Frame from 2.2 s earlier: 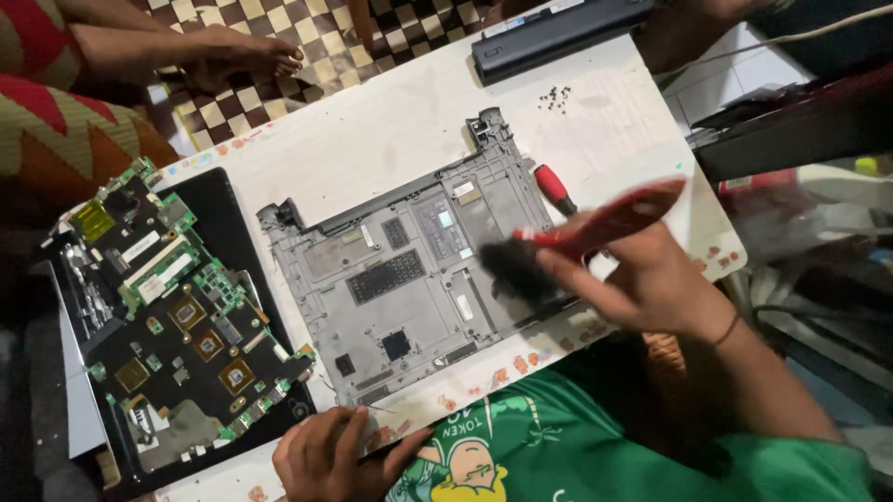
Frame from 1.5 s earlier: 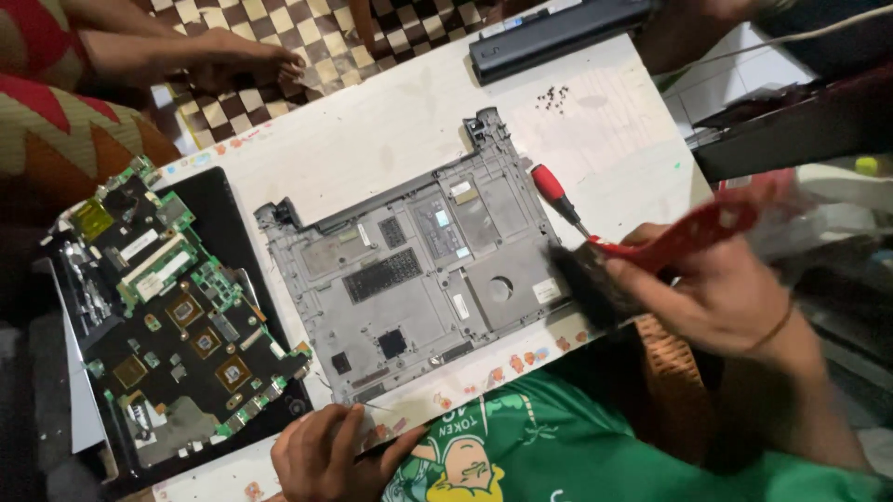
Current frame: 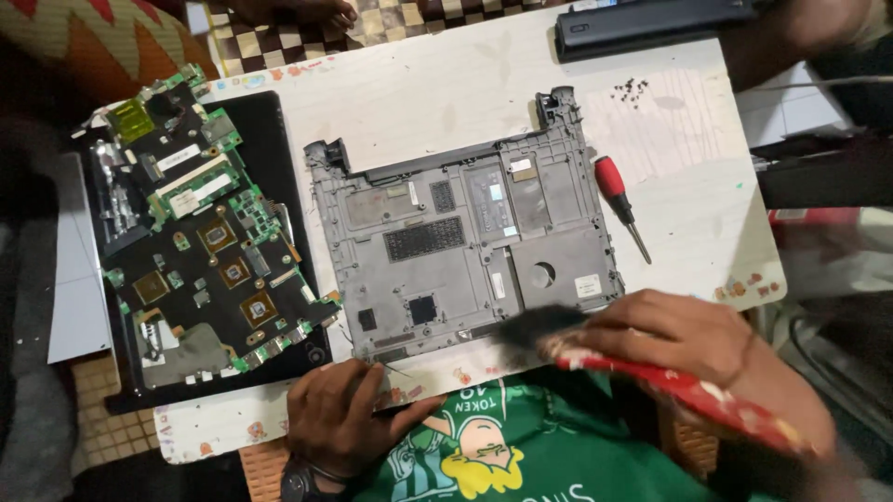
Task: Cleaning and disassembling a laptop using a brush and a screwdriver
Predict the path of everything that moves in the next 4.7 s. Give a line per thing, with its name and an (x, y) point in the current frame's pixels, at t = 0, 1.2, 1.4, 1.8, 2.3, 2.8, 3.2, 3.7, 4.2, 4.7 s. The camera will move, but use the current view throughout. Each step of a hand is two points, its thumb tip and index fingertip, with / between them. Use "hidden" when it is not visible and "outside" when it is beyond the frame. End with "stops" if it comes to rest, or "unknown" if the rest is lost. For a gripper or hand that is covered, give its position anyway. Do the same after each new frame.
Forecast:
red-handled paintbrush: (635, 376) (495, 276) (471, 360) (488, 335) (494, 271) (373, 244) (385, 271) (397, 345) (469, 336) (487, 246)
black and green laptop motherboard: (207, 240) (207, 240) (207, 240) (207, 240) (201, 234) (194, 236) stops
left hand: (444, 401)/(379, 371) (443, 402)/(377, 374) (441, 401)/(378, 375) (372, 404)/(341, 388) (295, 341)/(285, 305) (284, 350)/(269, 311) (272, 361)/(263, 313) (292, 401)/(296, 360) (398, 396)/(412, 365) (400, 388)/(408, 359)
right hand: (623, 363)/(593, 335) (482, 263)/(459, 221) (465, 354)/(436, 340) (476, 340)/(444, 310) (468, 280)/(443, 249) (392, 253)/(331, 212) (395, 269)/(345, 239) (390, 348)/(354, 339) (475, 356)/(439, 327) (484, 270)/(456, 251)

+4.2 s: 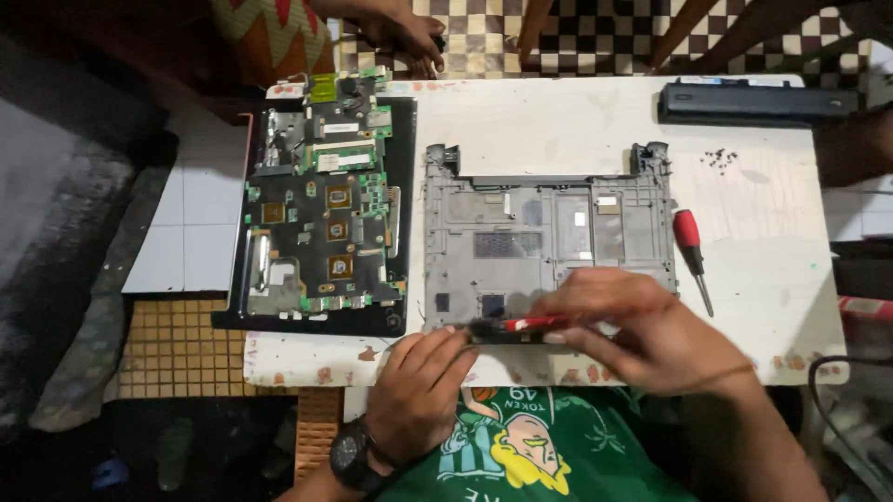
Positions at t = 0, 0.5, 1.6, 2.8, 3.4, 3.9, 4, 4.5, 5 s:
red-handled paintbrush: (551, 322) (578, 254) (582, 119) (786, 115) (736, 123) (755, 124) (761, 120) (757, 137) (728, 177)
left hand: (458, 374)/(477, 350) (461, 368)/(474, 344) (472, 365)/(474, 345) (471, 364)/(475, 347) (471, 358)/(474, 346) stops
right hand: (554, 340)/(525, 309) (570, 274)/(549, 253) (567, 154)/(559, 141) (742, 108)/(738, 79) (697, 111)/(673, 138) (715, 120)/(705, 108) (725, 103)/(726, 78) (731, 129)/(706, 143) (700, 180)/(678, 175)

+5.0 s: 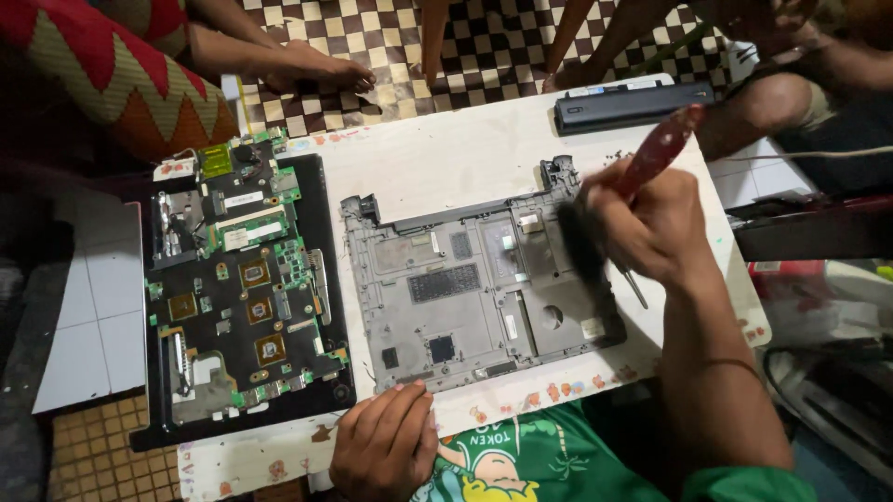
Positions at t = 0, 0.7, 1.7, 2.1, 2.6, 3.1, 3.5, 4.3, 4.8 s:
red-handled paintbrush: (628, 184) (525, 208) (387, 145) (386, 117) (371, 139) (374, 174) (411, 282) (433, 335) (487, 372)
right hand: (605, 190)/(585, 189) (493, 216)/(484, 196) (355, 161)/(354, 152) (353, 121)/(370, 142) (352, 148)/(367, 176) (351, 188)/(349, 183) (415, 306)/(369, 280) (425, 358)/(376, 317) (478, 386)/(455, 380)

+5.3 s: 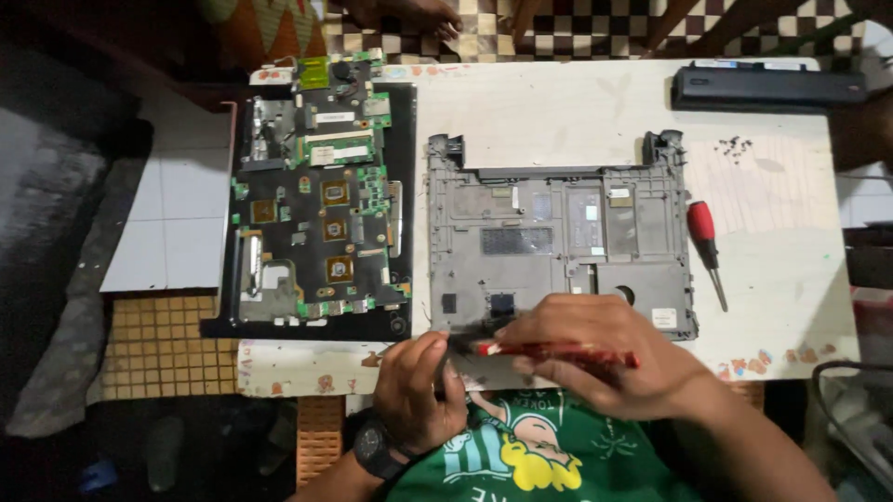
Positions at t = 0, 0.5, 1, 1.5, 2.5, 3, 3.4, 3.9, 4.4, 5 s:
red-handled paintbrush: (537, 350) (639, 300) (662, 303) (784, 280) (804, 276) (837, 239) (823, 274) (852, 297) (838, 171) (790, 106)
left hand: (447, 369)/(440, 348) (463, 364)/(461, 343) (478, 372)/(471, 362) (481, 370)/(473, 357) (479, 366)/(472, 357) (477, 364)/(472, 359) (476, 362)/(470, 358) (480, 364)/(476, 355) (475, 365)/(472, 357) (471, 360)/(469, 359)
right hand: (530, 357)/(506, 350) (618, 322)/(594, 301) (619, 319)/(600, 305) (724, 270)/(715, 255) (772, 273)/(768, 276) (816, 223)/(800, 230) (783, 252)/(769, 270) (810, 266)/(797, 278) (796, 153)/(798, 134) (753, 82)/(752, 73)

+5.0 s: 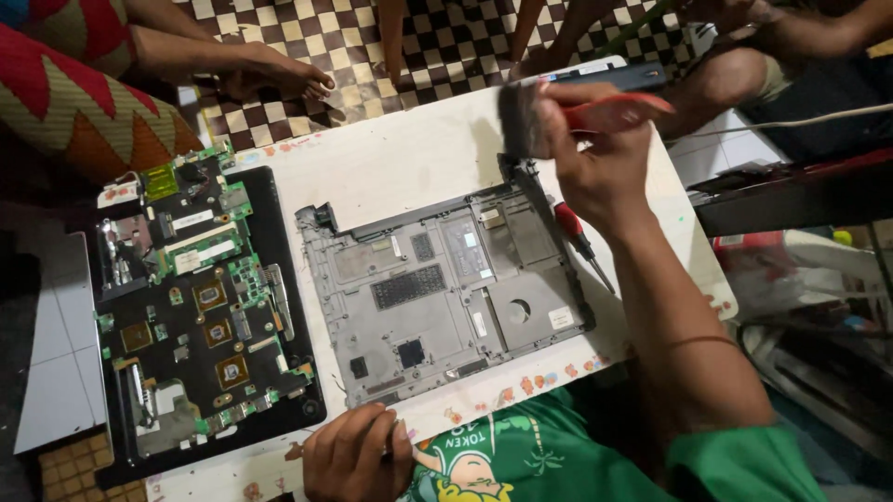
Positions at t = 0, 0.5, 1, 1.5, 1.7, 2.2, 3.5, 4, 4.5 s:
red-handled paintbrush: (583, 119) (602, 121) (589, 126) (526, 157) (504, 154) (433, 169) (324, 157) (312, 162) (325, 209)
right hand: (548, 106)/(546, 98) (575, 108)/(568, 136) (546, 121)/(545, 159) (490, 160)/(492, 158) (471, 149)/(471, 150) (393, 173)/(393, 167) (286, 164)/(304, 180) (273, 165)/(287, 180) (289, 210)/(322, 239)

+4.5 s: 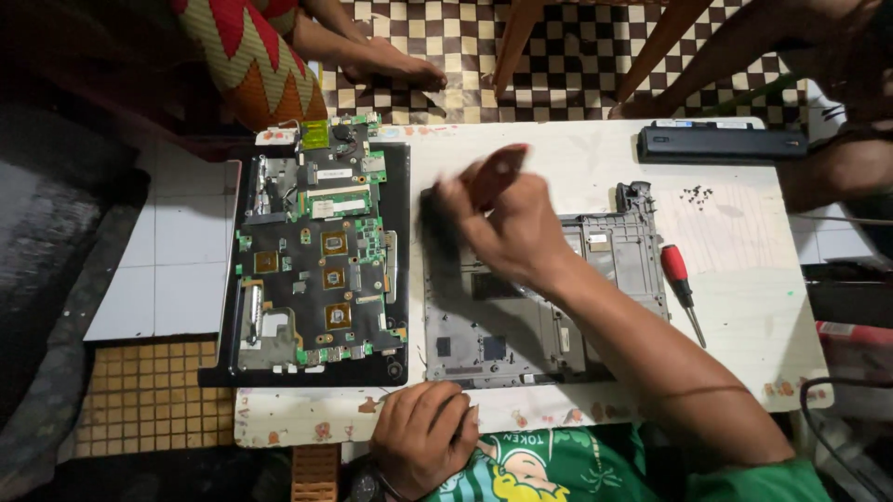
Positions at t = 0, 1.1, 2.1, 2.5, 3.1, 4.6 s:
red-handled paintbrush: (474, 192) (527, 206) (489, 243) (507, 318) (581, 389) (755, 318)
right hand: (446, 184)/(459, 218) (498, 207)/(495, 209) (479, 255)/(460, 228) (513, 320)/(460, 300) (584, 403)/(542, 377) (734, 322)/(739, 296)

